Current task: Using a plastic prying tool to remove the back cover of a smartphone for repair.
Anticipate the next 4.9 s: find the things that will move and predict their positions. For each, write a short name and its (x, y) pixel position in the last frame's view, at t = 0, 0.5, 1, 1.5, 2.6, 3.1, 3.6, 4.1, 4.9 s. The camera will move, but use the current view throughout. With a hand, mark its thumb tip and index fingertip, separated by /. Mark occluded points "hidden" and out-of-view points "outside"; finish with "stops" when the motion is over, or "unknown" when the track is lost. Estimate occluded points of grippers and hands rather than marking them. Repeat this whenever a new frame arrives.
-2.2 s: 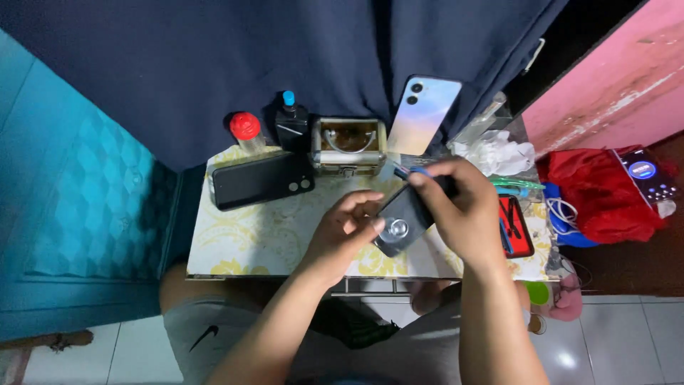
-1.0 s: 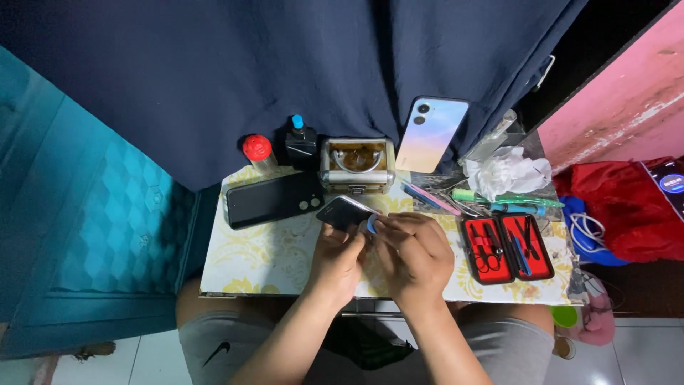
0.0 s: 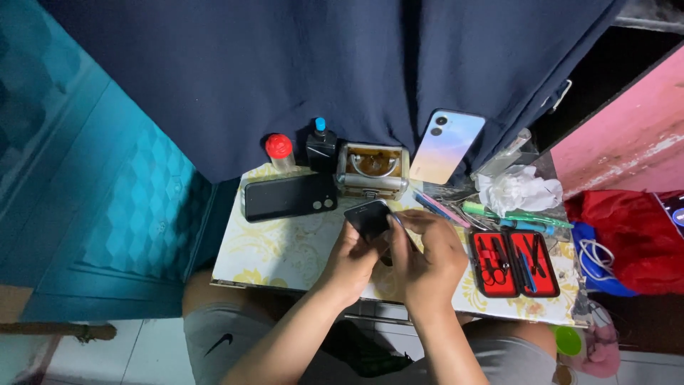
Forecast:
black smartphone with suction cup: (376, 226) (371, 224) (372, 223) (374, 225) (374, 215) (366, 217) (373, 217) (418, 240) (402, 243)
blue plastic prying pick: (397, 219) (398, 220) (406, 228) (408, 231) (391, 188) (410, 229) (410, 250) (447, 227) (439, 218)
left hand: (396, 238)/(383, 214) (391, 231)/(376, 206) (384, 226)/(370, 203) (383, 229)/(372, 206) (391, 224)/(377, 203) (381, 209)/(361, 200) (375, 210)/(368, 197) (416, 258)/(406, 229) (422, 249)/(416, 244)
right hand: (394, 218)/(400, 224) (396, 218)/(403, 222) (403, 232)/(411, 230) (406, 236)/(415, 237) (386, 192)/(397, 195) (402, 228)/(415, 232) (404, 256)/(409, 252) (435, 231)/(440, 228) (447, 223)/(452, 217)

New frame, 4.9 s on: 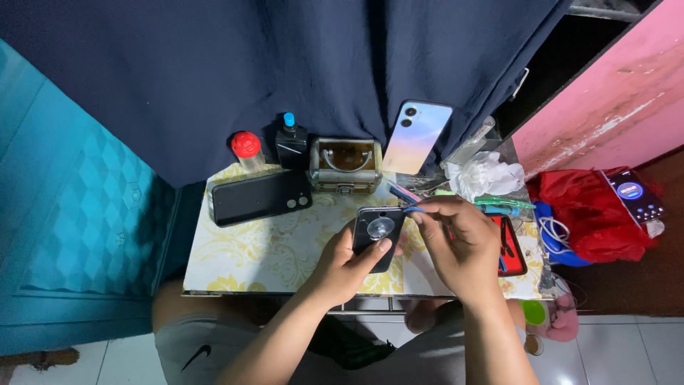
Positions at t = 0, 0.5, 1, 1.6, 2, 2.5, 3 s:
black smartphone with suction cup: (377, 237) (377, 238) (378, 243) (380, 246) (384, 253) (384, 260) (361, 226)
blue plastic prying pick: (413, 210) (407, 205) (388, 204) (376, 204) (369, 218) (362, 232) (423, 220)
left hand: (398, 242)/(391, 236) (401, 243)/(394, 234) (396, 245)/(392, 239) (398, 252)/(394, 243) (399, 255)/(399, 249) (398, 257)/(399, 256) (379, 226)/(370, 210)
right hand: (421, 214)/(425, 208) (416, 206)/(412, 208) (403, 206)/(397, 208) (391, 207)/(386, 204) (382, 206)/(369, 213) (372, 218)/(362, 229) (423, 227)/(430, 226)

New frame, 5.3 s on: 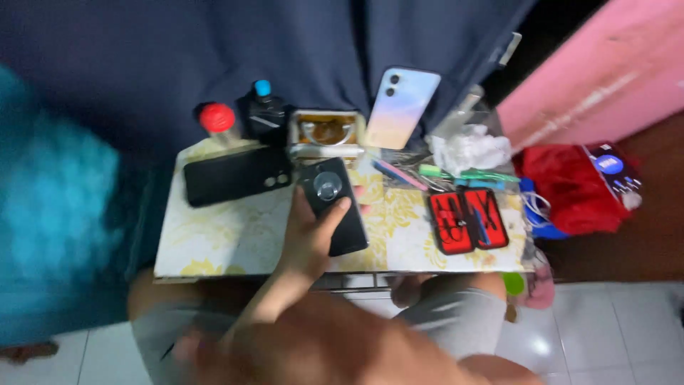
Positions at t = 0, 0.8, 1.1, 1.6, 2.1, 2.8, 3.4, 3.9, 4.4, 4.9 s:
black smartphone with suction cup: (335, 206) (360, 221) (360, 223) (361, 223) (361, 225) (363, 224) (352, 217) (340, 213) (328, 201) (340, 206)
blue plastic prying pick: hidden (382, 189) (382, 191) (380, 188) (359, 187) (400, 186) (386, 204) (372, 229) (365, 263) (364, 230)
left hand: (362, 199)/(343, 183) (369, 228)/(372, 200) (367, 227)/(371, 198) (367, 229)/(373, 200) (372, 231)/(377, 203) (378, 231)/(380, 202) (364, 218)/(360, 187) (357, 211)/(343, 183) (331, 200)/(310, 179) (341, 204)/(323, 187)

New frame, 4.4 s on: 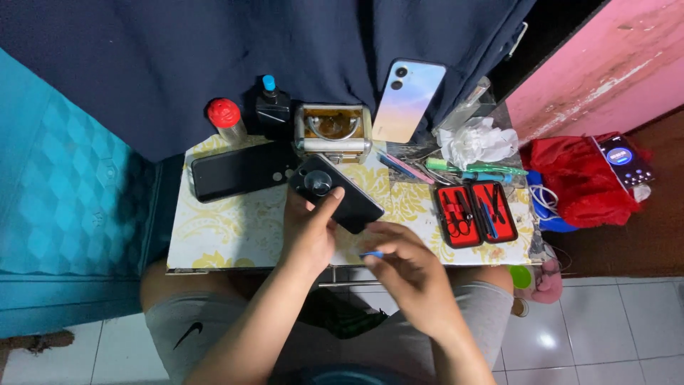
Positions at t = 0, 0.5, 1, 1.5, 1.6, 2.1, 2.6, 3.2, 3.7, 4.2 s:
black smartphone with suction cup: (336, 194) (349, 198) (367, 205) (334, 188) (334, 188) (333, 190) (336, 190) (349, 191) (351, 193) (355, 195)
blue plastic prying pick: (373, 255) (372, 221) (374, 192) (388, 214) (387, 212) (382, 211) (387, 205) (387, 196) (390, 190) (385, 174)
left hand: (339, 193)/(318, 171) (349, 196)/(331, 179) (381, 219)/(368, 191) (349, 196)/(337, 171) (348, 197)/(336, 170) (348, 200)/(337, 171) (353, 200)/(345, 179) (364, 201)/(352, 184) (373, 199)/(361, 179) (372, 203)/(363, 186)
right hand: (371, 257)/(366, 259) (372, 227)/(370, 228) (378, 190)/(377, 192) (388, 216)/(391, 214) (388, 217)/(391, 213) (385, 217)/(389, 215) (388, 209)/(389, 208) (382, 193)/(384, 199) (381, 189)/(383, 194) (376, 169)/(379, 179)

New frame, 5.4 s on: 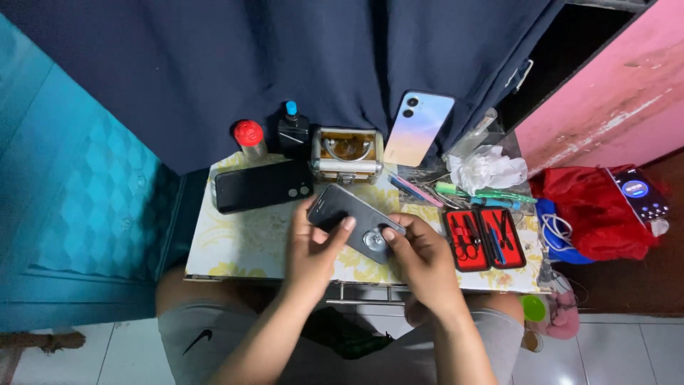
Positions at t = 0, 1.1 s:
black smartphone with suction cup: (356, 222) (353, 236)
left hand: (352, 229)/(332, 208) (341, 255)/(344, 216)
right hand: (390, 234)/(384, 225) (481, 208)/(477, 199)

